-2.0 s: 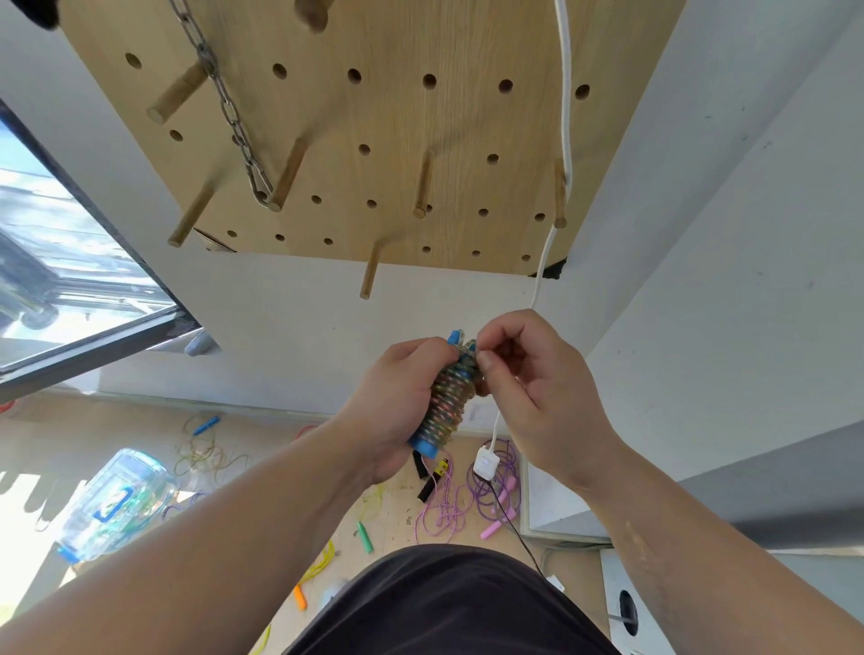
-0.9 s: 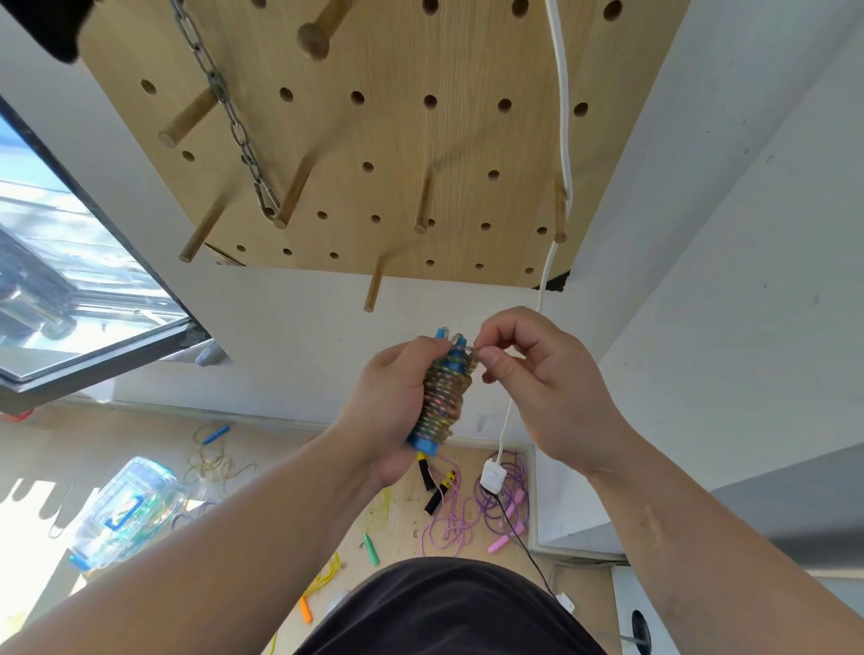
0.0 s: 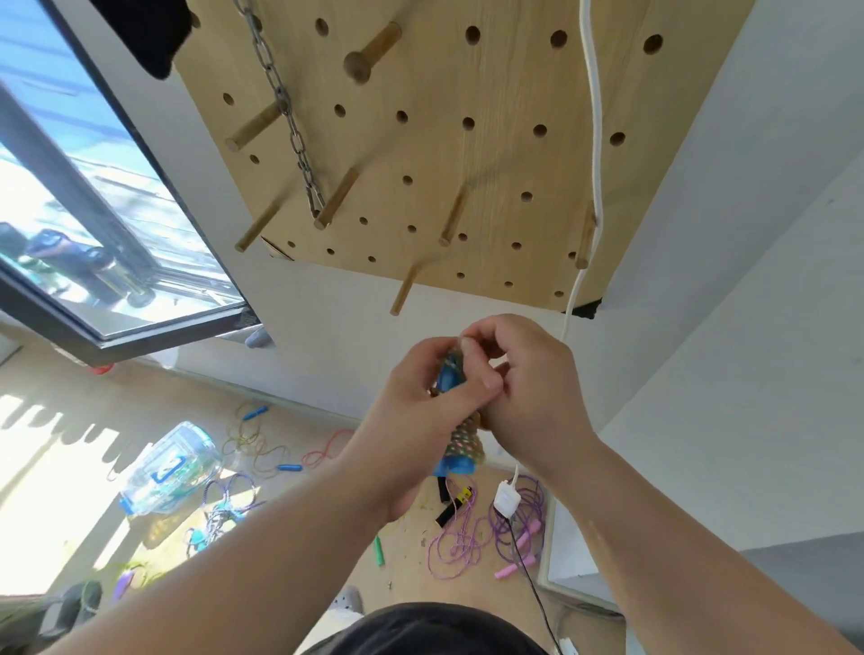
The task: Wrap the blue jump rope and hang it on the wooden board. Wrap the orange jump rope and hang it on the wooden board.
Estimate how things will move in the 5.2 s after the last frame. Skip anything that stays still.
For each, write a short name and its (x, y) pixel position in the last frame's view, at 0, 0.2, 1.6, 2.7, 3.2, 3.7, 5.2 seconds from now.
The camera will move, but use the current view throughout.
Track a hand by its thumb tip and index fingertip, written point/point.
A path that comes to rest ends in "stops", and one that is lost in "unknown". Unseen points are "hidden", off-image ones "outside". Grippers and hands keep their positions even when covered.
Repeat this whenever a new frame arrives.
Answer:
blue-handled jump rope with multicolored cord: (459, 416) (407, 403) (202, 335) (204, 247) (229, 179) (263, 155) (272, 154)
left hand: (486, 369)/(483, 349) (428, 366)/(433, 337) (206, 278)/(194, 273) (211, 205)/(208, 221) (220, 137)/(218, 149) (249, 107)/(256, 118) (215, 293)/(209, 289)
right hand: (468, 341)/(464, 348) (461, 332)/(445, 340) (248, 279)/(227, 280) (224, 210)/(218, 185) (258, 148)/(255, 139) (282, 110)/(280, 108) (279, 292)/(275, 288)

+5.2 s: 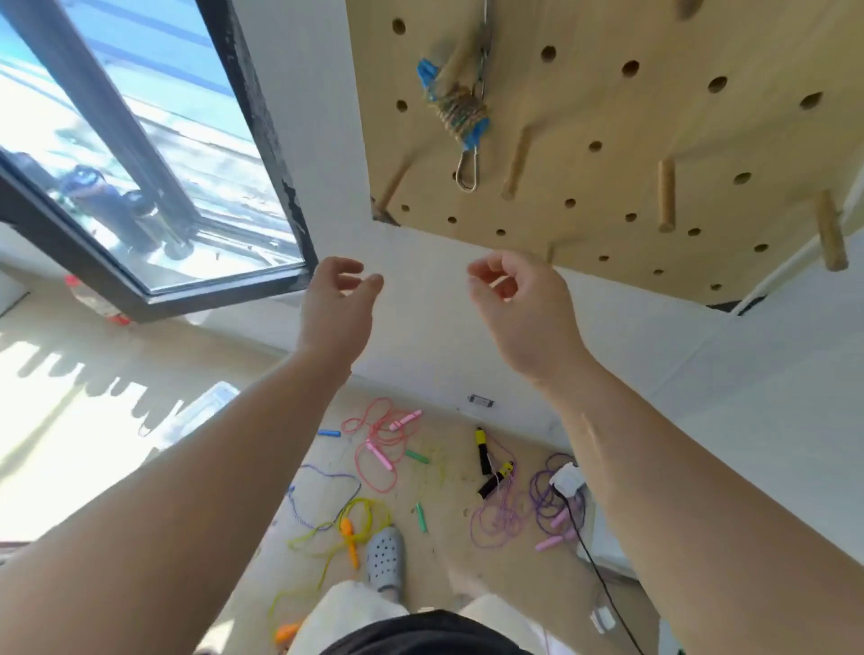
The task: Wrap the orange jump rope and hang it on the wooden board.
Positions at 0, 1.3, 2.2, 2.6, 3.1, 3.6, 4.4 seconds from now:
orange-handled jump rope with yellow cord: (343, 543) (343, 543) (293, 571) (255, 582) (102, 610) (158, 606) (202, 520)
left hand: (376, 271)/(363, 265) (231, 610)/(224, 614) (290, 634)/(284, 640) (255, 622)/(258, 624) (61, 582)/(72, 607) (182, 553)/(187, 466) (175, 533)/(228, 444)
right hand: (474, 278)/(469, 274) (304, 562)/(309, 561) (338, 541)/(338, 539) (329, 537)/(327, 536) (278, 469)/(269, 463) (241, 507)/(210, 479) (179, 523)/(204, 511)

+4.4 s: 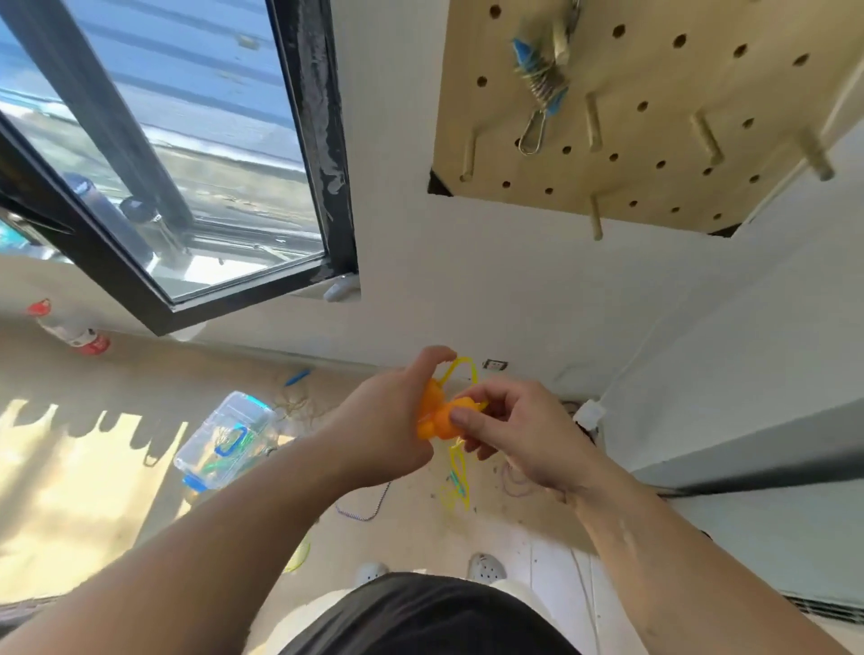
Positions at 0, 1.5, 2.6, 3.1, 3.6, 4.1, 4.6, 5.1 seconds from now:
orange-handled jump rope with yellow cord: (444, 416) (484, 345) (446, 347) (463, 363) (405, 338) (465, 309) (407, 269) (447, 315)
left hand: (425, 430)/(456, 352) (540, 350)/(522, 319) (485, 319)/(472, 312) (484, 326)/(517, 332) (425, 309)/(443, 312) (528, 303)/(568, 298) (440, 237)/(444, 249) (493, 282)/(496, 291)
right hand: (445, 412)/(450, 406) (526, 389)/(533, 317) (497, 373)/(476, 370) (513, 347)/(500, 401) (496, 376)/(503, 375) (526, 313)/(461, 305) (485, 309)/(483, 329) (476, 335)/(481, 356)

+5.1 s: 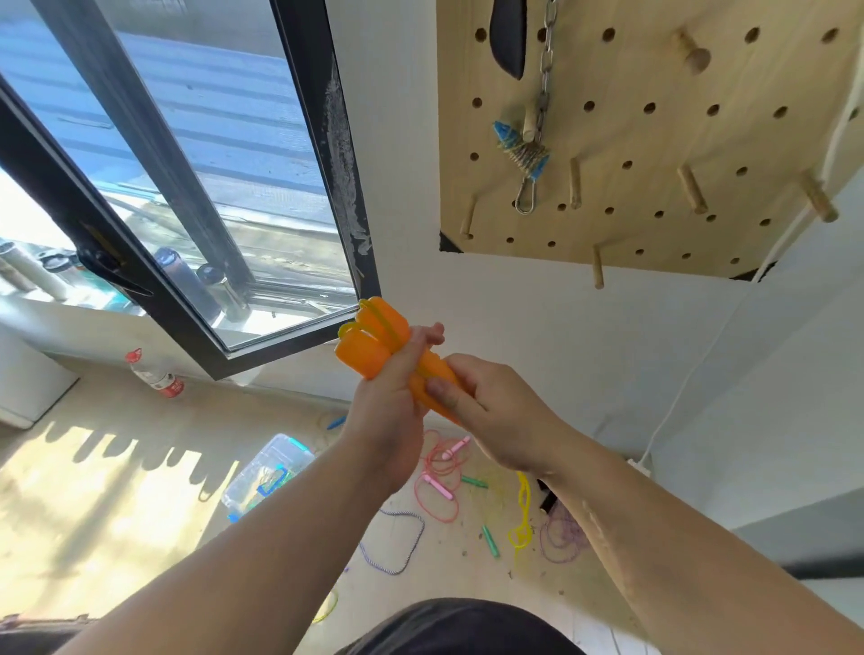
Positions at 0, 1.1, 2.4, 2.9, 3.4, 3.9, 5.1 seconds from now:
orange-handled jump rope with yellow cord: (402, 361) (466, 420) (461, 406) (468, 469) (449, 399) (458, 368) (492, 358)
left hand: (429, 332)/(440, 340) (434, 416)/(440, 391) (450, 445)/(445, 424) (448, 511)/(451, 490) (432, 423)/(423, 407) (441, 393)/(434, 376) (476, 390)/(467, 377)
right hand: (420, 378)/(431, 398) (482, 437)/(481, 421) (527, 413)/(547, 432) (521, 427)/(533, 433) (485, 392)/(512, 398) (533, 375)/(539, 406) (564, 333)/(577, 335)

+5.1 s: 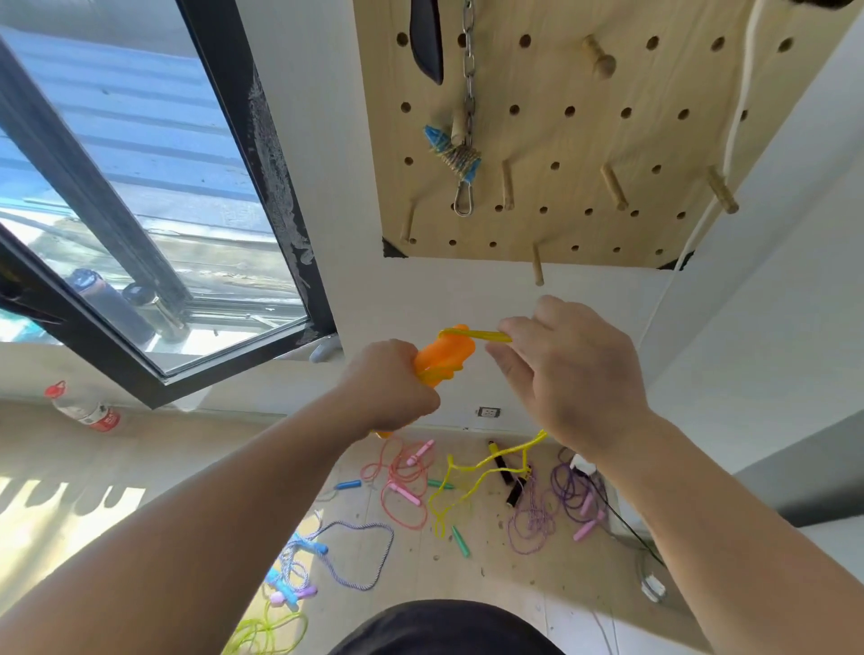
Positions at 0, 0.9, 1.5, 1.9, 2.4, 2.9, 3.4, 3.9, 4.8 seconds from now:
orange-handled jump rope with yellow cord: (433, 363) (448, 389) (423, 449) (441, 428) (457, 373) (451, 377) (431, 372) (448, 425) (430, 400)
left hand: (421, 396)/(411, 385) (435, 449)/(437, 429) (405, 472)/(392, 451) (406, 432)/(405, 426) (454, 410)/(442, 395) (454, 426)/(451, 405) (427, 421)/(431, 403) (422, 482)/(430, 463) (420, 430)/(405, 418)
right hand: (499, 334)/(513, 334) (507, 377)/(501, 387) (466, 397)/(467, 414) (483, 394)/(487, 408) (497, 376)/(505, 372) (521, 351)/(522, 342) (522, 352)/(493, 384) (500, 421)/(494, 428) (450, 391)/(450, 391)

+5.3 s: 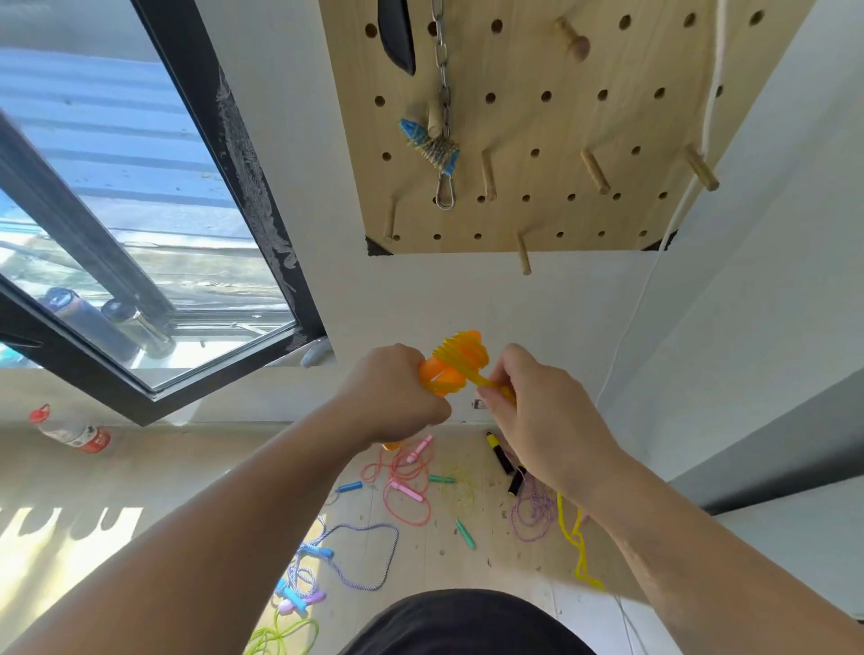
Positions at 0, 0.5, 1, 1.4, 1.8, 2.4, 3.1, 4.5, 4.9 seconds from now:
orange-handled jump rope with yellow cord: (443, 374) (451, 371) (444, 362) (455, 382) (457, 392) (470, 374) (462, 346) (459, 360) (479, 354)
left hand: (439, 404)/(419, 396) (457, 419)/(454, 398) (451, 411)/(455, 391) (457, 432)/(466, 409) (473, 426)/(488, 422) (453, 399)/(465, 378) (468, 390)/(444, 344) (459, 366)/(492, 375) (468, 347)/(442, 330)
right hand: (478, 383)/(496, 391) (497, 364)/(503, 359) (514, 352)/(499, 373) (507, 370)/(489, 341) (502, 362)/(460, 343) (476, 348)/(486, 336) (495, 317)/(485, 321) (479, 329)/(471, 287) (490, 315)/(496, 313)

